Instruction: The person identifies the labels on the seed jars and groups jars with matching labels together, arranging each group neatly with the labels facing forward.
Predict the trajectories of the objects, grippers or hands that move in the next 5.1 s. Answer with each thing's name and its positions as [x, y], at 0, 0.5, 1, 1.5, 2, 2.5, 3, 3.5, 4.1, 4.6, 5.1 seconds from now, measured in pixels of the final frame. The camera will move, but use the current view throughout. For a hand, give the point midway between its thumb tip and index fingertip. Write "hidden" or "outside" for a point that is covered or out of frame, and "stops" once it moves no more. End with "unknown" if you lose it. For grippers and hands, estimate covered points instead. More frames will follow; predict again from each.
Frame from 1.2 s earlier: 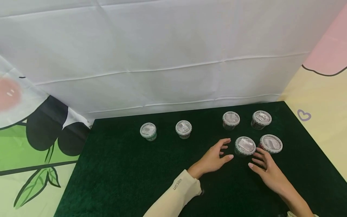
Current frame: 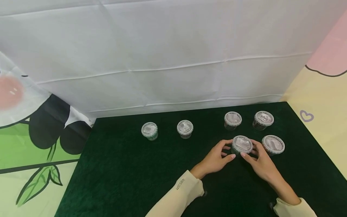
seed jar with teal label: [241, 146] [229, 146] [219, 147] [209, 147] [202, 147] [198, 146] [198, 147] [198, 150] stops
left hand: [228, 147] [218, 143] [209, 143] [200, 143] [193, 142] [190, 141] [188, 140] [188, 141] [188, 141] stops
right hand: [240, 146] [228, 145] [218, 146] [208, 144] [203, 144] [198, 142] stops

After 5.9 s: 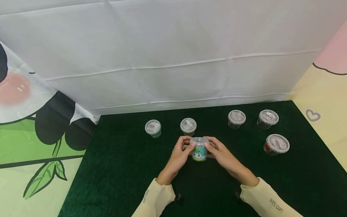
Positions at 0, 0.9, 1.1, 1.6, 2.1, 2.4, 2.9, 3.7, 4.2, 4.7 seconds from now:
seed jar with teal label: [199, 149] [196, 148] [194, 147] [186, 145] [174, 141] [168, 140] [158, 138] [147, 135] [143, 134] [138, 132]
left hand: [188, 139] [188, 140] [185, 139] [176, 137] [164, 134] [157, 133] [147, 133] [136, 130] [132, 131] [127, 129]
right hand: [199, 140] [197, 140] [195, 139] [185, 136] [174, 132] [167, 131] [157, 130] [146, 127] [141, 128] [137, 128]

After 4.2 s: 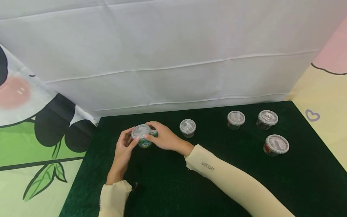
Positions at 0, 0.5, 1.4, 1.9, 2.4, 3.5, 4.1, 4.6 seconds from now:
seed jar with teal label: [143, 135] [138, 134] stops
left hand: [132, 132] [127, 131] [126, 130] [126, 129] [127, 129] [127, 129] [120, 128] [125, 131]
right hand: [141, 129] [137, 129] [133, 128] [133, 127] [134, 128] [135, 127] [144, 126] [154, 126]

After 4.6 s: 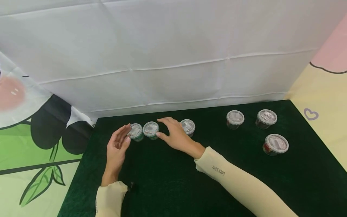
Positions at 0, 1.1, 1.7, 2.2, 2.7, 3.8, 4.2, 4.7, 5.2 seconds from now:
seed jar with red label: [235, 119] [235, 119] [235, 119] [235, 119] [235, 119] [235, 120] [235, 120] [234, 121] [230, 128]
left hand: [123, 132] [172, 141] [188, 141] [200, 139] [209, 134] [221, 122] [223, 121] [222, 121] [218, 128]
right hand: [153, 126] [192, 131] [215, 132] [229, 131] [235, 127] [236, 119] [234, 118] [232, 118] [229, 125]

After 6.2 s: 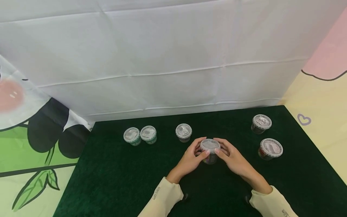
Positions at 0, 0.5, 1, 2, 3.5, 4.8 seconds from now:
seed jar with red label: [210, 149] [201, 154] [198, 157] [196, 158] [194, 158] [193, 160]
left hand: [202, 143] [194, 148] [192, 150] [187, 149] [185, 150] [183, 151]
right hand: [209, 143] [204, 148] [199, 150] [198, 149] [194, 150] [192, 150]

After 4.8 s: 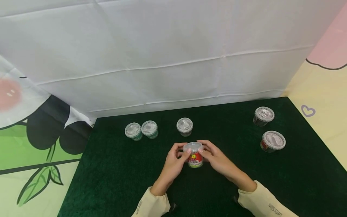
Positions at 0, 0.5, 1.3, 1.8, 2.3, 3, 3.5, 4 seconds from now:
seed jar with red label: [194, 154] [186, 157] [158, 158] [146, 161] [135, 162] [127, 162] stops
left hand: [184, 146] [177, 149] [148, 150] [135, 152] [125, 156] [119, 160] [119, 159] [123, 151]
right hand: [193, 145] [184, 147] [156, 149] [143, 152] [133, 155] [126, 158] [126, 159] [134, 153]

